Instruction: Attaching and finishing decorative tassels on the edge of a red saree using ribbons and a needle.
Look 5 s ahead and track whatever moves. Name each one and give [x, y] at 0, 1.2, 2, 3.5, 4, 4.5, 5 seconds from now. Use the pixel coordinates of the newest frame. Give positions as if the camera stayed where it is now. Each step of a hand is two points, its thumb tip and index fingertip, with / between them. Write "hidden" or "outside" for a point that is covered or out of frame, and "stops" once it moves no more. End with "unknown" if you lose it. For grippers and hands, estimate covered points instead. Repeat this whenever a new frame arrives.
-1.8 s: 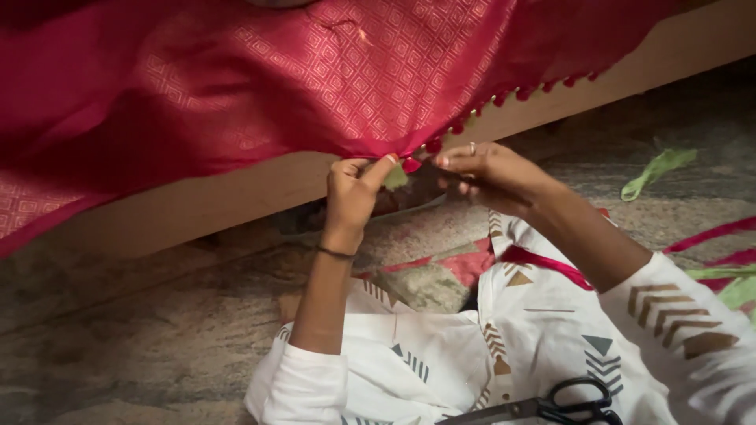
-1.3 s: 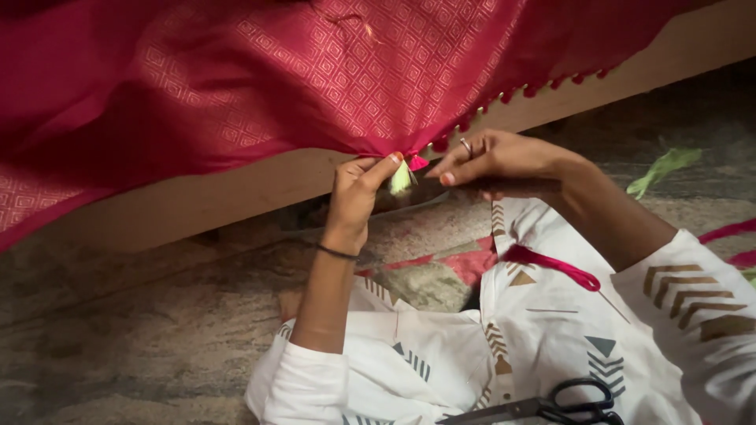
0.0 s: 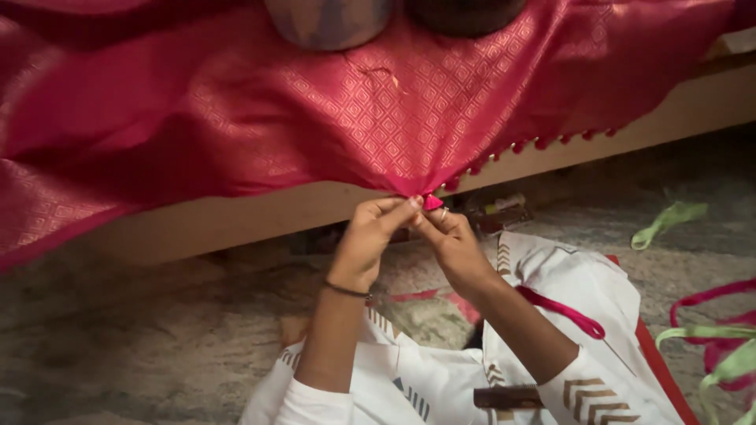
red saree with gold pattern: [348, 109] [334, 114] [332, 109] [339, 107] stops
left hand: [410, 204]/[419, 211] [407, 203]/[407, 202] [408, 201]/[405, 199] [405, 197]/[404, 193] stops
right hand: [416, 217]/[402, 221] [443, 158]/[433, 151] [439, 108]/[438, 99] [521, 258]/[521, 254] outside/[584, 424] [639, 352]/[606, 351] [553, 338]/[557, 337]

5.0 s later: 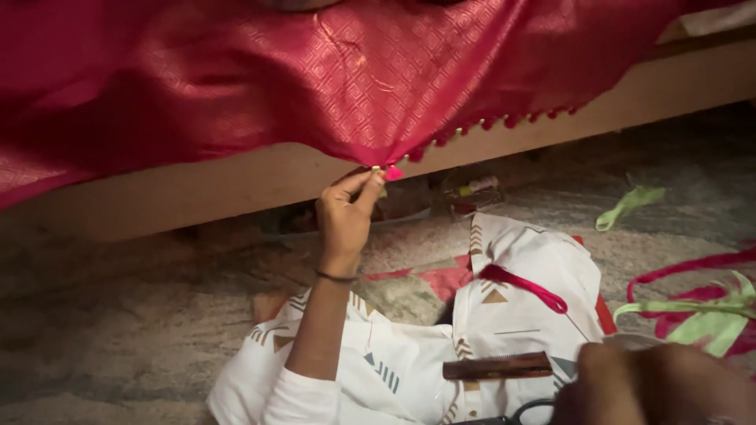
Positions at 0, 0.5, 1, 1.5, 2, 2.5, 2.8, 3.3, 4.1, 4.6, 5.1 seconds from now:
red saree with gold pattern: [311, 78] [316, 83] [312, 81] [309, 90] stops
light green tassel: [382, 188] [379, 196] [376, 198] [373, 199] [370, 201] [368, 201] [367, 201] [369, 198] [366, 204] [366, 198] [373, 200]
thin gold thread: hidden [385, 178] [374, 181] [364, 185] [374, 188] [368, 187] stops
left hand: [379, 174]/[380, 169] [376, 180]/[390, 178] [379, 181]/[382, 186] [371, 184]/[362, 182] [366, 190]/[373, 189] [360, 191]/[354, 184] [362, 189]/[367, 188] [365, 186]/[368, 185] [361, 190]/[370, 192] [361, 188]/[359, 184] [372, 188]/[369, 189]
right hand: [497, 300]/[505, 302] [389, 175]/[392, 172] [388, 146]/[376, 143] [358, 172]/[348, 163] [404, 195]/[387, 181] [346, 175]/[343, 165] [376, 187]/[368, 176] [398, 189]/[376, 179] [381, 202]/[370, 186] [383, 190]/[373, 177] [381, 175]/[379, 175]

